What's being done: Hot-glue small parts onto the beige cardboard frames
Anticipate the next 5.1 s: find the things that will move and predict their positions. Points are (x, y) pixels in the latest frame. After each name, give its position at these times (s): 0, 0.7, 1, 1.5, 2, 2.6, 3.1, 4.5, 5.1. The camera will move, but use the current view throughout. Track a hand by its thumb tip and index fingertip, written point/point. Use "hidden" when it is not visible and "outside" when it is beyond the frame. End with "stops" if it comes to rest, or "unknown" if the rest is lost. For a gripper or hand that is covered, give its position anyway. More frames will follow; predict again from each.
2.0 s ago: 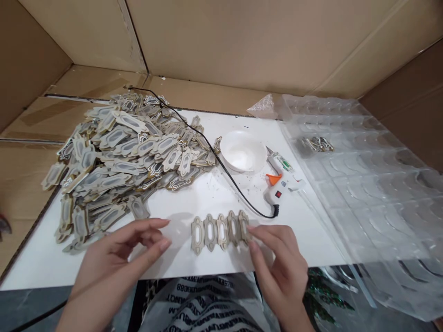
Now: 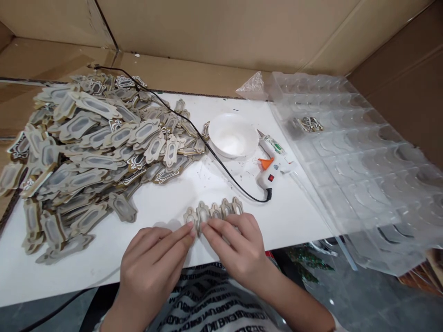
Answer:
left hand: (186, 238)/(195, 237) (174, 246)/(192, 236) (165, 239)/(181, 223) (151, 244)/(166, 224) (136, 244)/(148, 224) (157, 263)/(165, 245) (146, 280)/(164, 274) (216, 235)/(224, 230) (217, 227)/(223, 228)
right hand: (208, 231)/(202, 227) (221, 228)/(210, 226) (213, 237)/(200, 226) (202, 238)/(194, 230) (174, 248)/(175, 228) (189, 277)/(189, 273) (217, 267)/(208, 265) (240, 215)/(233, 209) (231, 217)/(231, 214)

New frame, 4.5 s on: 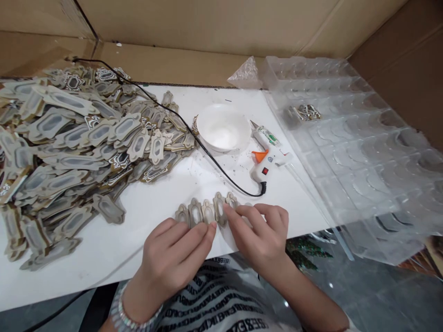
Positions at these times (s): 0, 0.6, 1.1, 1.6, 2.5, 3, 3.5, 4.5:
left hand: (206, 234)/(214, 228) (207, 225)/(214, 226) (186, 230)/(199, 221) unknown
right hand: (232, 212)/(224, 206) (223, 214)/(223, 211) (224, 214)/(225, 213) (226, 225)/(223, 217) (205, 293)/(193, 284) (247, 217)/(239, 218) (240, 213)/(236, 212) (242, 219)/(235, 214)

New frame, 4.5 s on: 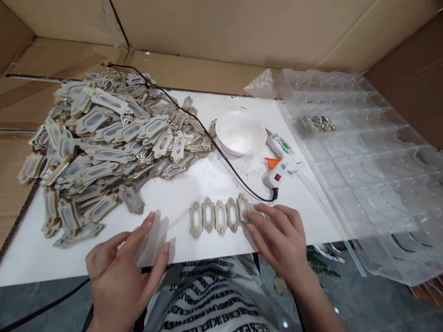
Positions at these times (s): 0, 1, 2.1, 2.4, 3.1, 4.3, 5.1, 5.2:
white hot glue gun: (284, 159) (284, 159) (290, 157) (300, 154) (335, 144) (334, 92) (278, 164) (273, 163)
beige cardboard frame: (196, 219) (196, 219) (196, 219) (196, 219) (192, 220) (263, 130) (199, 99) (199, 97)
left hand: (160, 238)/(152, 215) (157, 220)/(161, 202) (189, 225)/(192, 197) (189, 226)/(195, 197) (182, 228)/(194, 200) (258, 169)/(238, 116) (202, 118)/(190, 112) (202, 118)/(192, 111)
right hand: (253, 220)/(246, 215) (305, 193)/(305, 182) (271, 166)/(290, 163) (283, 167)/(310, 167) (289, 174)/(301, 165) (250, 141)/(254, 131) (259, 158)/(246, 163) (257, 159)/(244, 163)

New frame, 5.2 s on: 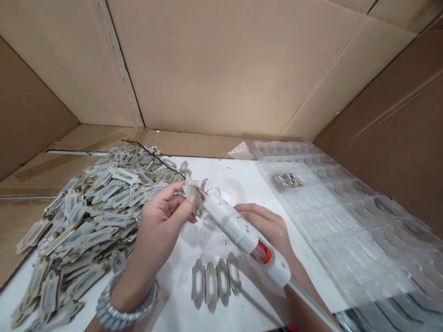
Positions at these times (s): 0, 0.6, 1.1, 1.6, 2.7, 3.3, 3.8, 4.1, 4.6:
white hot glue gun: (244, 235) (245, 239) (246, 239) (247, 239) (240, 243) (239, 240) (240, 239) (237, 230) (251, 213)
beige cardboard frame: (193, 198) (194, 200) (194, 200) (193, 200) (182, 189) (183, 190) (183, 188) (180, 186) (175, 197)
left hand: (196, 196)/(190, 187) (197, 199)/(199, 191) (195, 200)/(195, 191) (196, 200)/(195, 190) (184, 190)/(176, 183) (183, 192)/(178, 180) (182, 191)/(176, 180) (179, 189)/(175, 176) (169, 186)/(171, 190)
right hand: (239, 223)/(230, 227) (240, 226)/(232, 230) (241, 226)/(235, 234) (243, 226)/(235, 234) (237, 237)/(232, 243) (240, 236)/(234, 245) (241, 236)/(235, 244) (244, 227)/(238, 232) (246, 215)/(257, 228)

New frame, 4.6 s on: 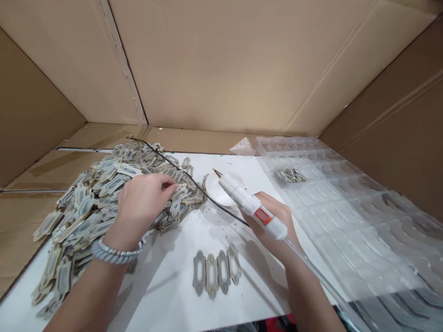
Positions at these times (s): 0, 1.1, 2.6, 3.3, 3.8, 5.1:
white hot glue gun: (251, 206) (261, 196) (234, 221) (234, 221) (235, 220) (262, 205)
beige cardboard frame: (199, 272) (198, 257) (179, 189) (180, 190) (178, 190) (184, 192)
left hand: (171, 181)/(172, 185) (186, 254)/(194, 249) (175, 197)/(181, 196) (176, 200)/(183, 198) (176, 199)/(182, 196) (184, 202)/(160, 179)
right hand: (245, 208)/(255, 220) (245, 199)/(259, 214) (231, 220)/(235, 234) (235, 221)/(241, 234) (234, 222)/(243, 235) (235, 212)/(242, 219)

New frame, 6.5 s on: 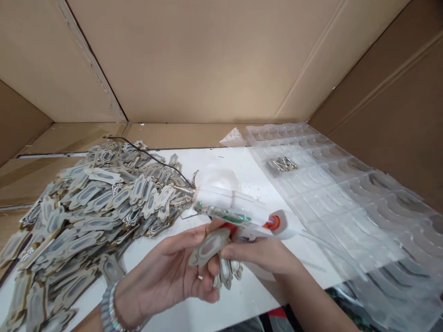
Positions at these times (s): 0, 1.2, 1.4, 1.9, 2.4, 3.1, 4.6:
white hot glue gun: (239, 210) (229, 238) (228, 236) (228, 234) (228, 234) (230, 234) (254, 204)
beige cardboard frame: (209, 247) (143, 211) (144, 210) (148, 211) (148, 212) (145, 211) hidden
left hand: (205, 238)/(219, 233) (156, 215)/(139, 201) (157, 216)/(141, 206) (158, 218)/(145, 210) (158, 217)/(145, 208) (157, 215)/(141, 207) (192, 279)/(214, 249)
right hand: (221, 250)/(212, 238) (217, 242)/(224, 251) (217, 240)/(225, 249) (223, 237)/(234, 246) (221, 237)/(232, 246) (217, 234)/(236, 246) (226, 205)/(245, 221)

